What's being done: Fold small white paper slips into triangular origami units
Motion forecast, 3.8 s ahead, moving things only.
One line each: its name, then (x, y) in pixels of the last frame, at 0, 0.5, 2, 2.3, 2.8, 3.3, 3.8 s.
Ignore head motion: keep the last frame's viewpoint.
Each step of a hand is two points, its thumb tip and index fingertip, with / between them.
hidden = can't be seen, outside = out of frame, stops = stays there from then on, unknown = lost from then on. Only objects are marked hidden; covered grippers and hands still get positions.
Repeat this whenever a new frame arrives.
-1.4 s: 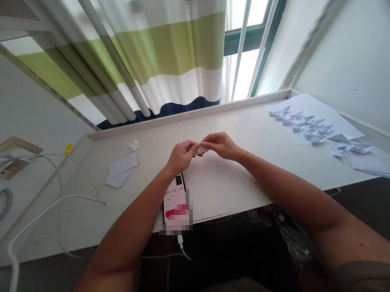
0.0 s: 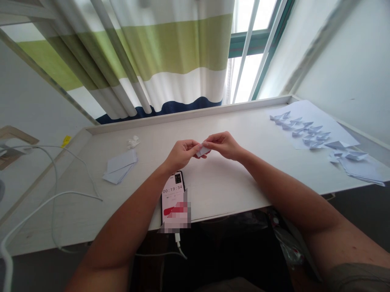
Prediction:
small folded white paper: (203, 150) (206, 153) (201, 147) (203, 145) (201, 142) (200, 146) (200, 149)
left hand: (208, 146)/(205, 150) (209, 151)/(205, 154) (208, 150)/(200, 143) (204, 148)/(205, 141) (205, 141)/(203, 139) (205, 141)/(200, 141) (203, 143)/(195, 141)

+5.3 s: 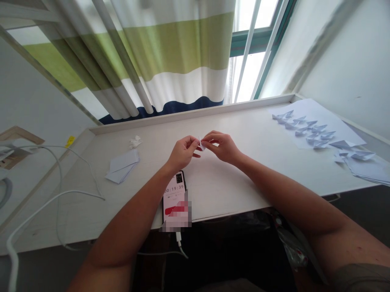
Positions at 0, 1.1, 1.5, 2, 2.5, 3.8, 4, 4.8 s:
right hand: (199, 143)/(201, 146) (206, 143)/(203, 142) (200, 144)/(201, 145) (199, 145)/(201, 148) (200, 153)/(197, 152) (200, 144)/(205, 148) (200, 145)/(205, 149) (203, 138)/(202, 141)

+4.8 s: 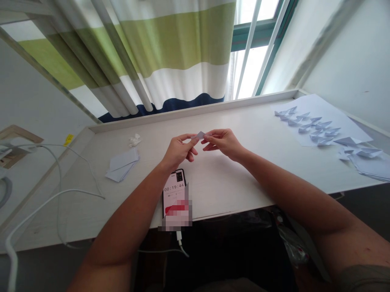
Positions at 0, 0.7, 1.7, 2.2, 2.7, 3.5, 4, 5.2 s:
small folded white paper: (200, 136) (201, 138) (201, 145) (201, 148) (201, 148) (202, 139) (200, 144) (201, 134)
left hand: (203, 135)/(199, 137) (203, 142)/(196, 138) (205, 148)/(198, 148) (206, 151)/(202, 148) (207, 149)/(202, 152) (206, 142)/(202, 145) (198, 141)/(200, 141) (203, 137)/(201, 142)
right hand: (203, 136)/(202, 138) (202, 139)/(205, 140) (198, 147)/(203, 146) (200, 151)/(201, 142) (200, 143)/(203, 142) (202, 139)/(206, 135) (202, 141)/(201, 141) (201, 142)/(201, 136)

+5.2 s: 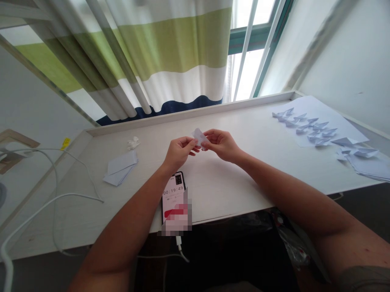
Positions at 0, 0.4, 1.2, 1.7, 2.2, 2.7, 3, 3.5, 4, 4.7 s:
small folded white paper: (200, 137) (200, 138) (195, 139) (199, 139) (198, 139) (197, 141) (194, 141) (194, 144) (198, 145) (197, 149)
right hand: (200, 145)/(200, 139) (199, 142)/(201, 136) (199, 143)/(197, 140) (199, 142)/(202, 144) (200, 143)/(200, 135) (197, 146)/(199, 144) (196, 147)/(194, 143) (197, 144)/(199, 146) (199, 141)/(199, 146) (197, 148)/(202, 151)

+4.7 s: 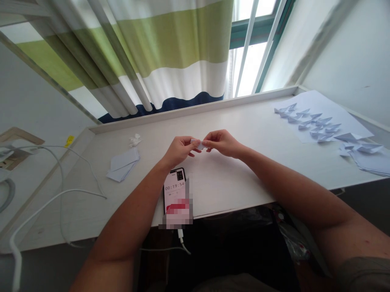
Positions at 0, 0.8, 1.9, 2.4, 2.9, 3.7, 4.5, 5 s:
small folded white paper: (199, 145) (200, 138) (200, 135) (199, 134) (199, 133) (200, 136) (199, 139) (200, 132)
left hand: (204, 140)/(203, 146) (202, 137)/(199, 137) (202, 135)/(200, 136) (201, 136)/(197, 132) (200, 135)/(197, 134) (205, 136)/(196, 137) (205, 138)/(196, 138) (200, 134)/(190, 134)
right hand: (198, 144)/(203, 147) (202, 141)/(200, 132) (203, 138)/(201, 135) (203, 134)/(203, 136) (202, 135)/(203, 137) (200, 136)/(206, 131) (201, 139)/(202, 141) (204, 134)/(207, 136)

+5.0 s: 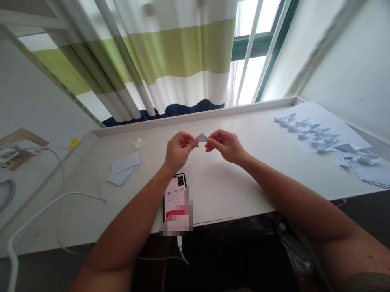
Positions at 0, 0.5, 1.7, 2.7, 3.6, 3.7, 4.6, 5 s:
left hand: (202, 141)/(192, 140) (199, 138)/(197, 138) (199, 143)/(197, 141) (199, 140)/(191, 130) (201, 140)/(199, 141) (198, 137)/(197, 138) (203, 140)/(202, 142) (206, 144)/(201, 140)

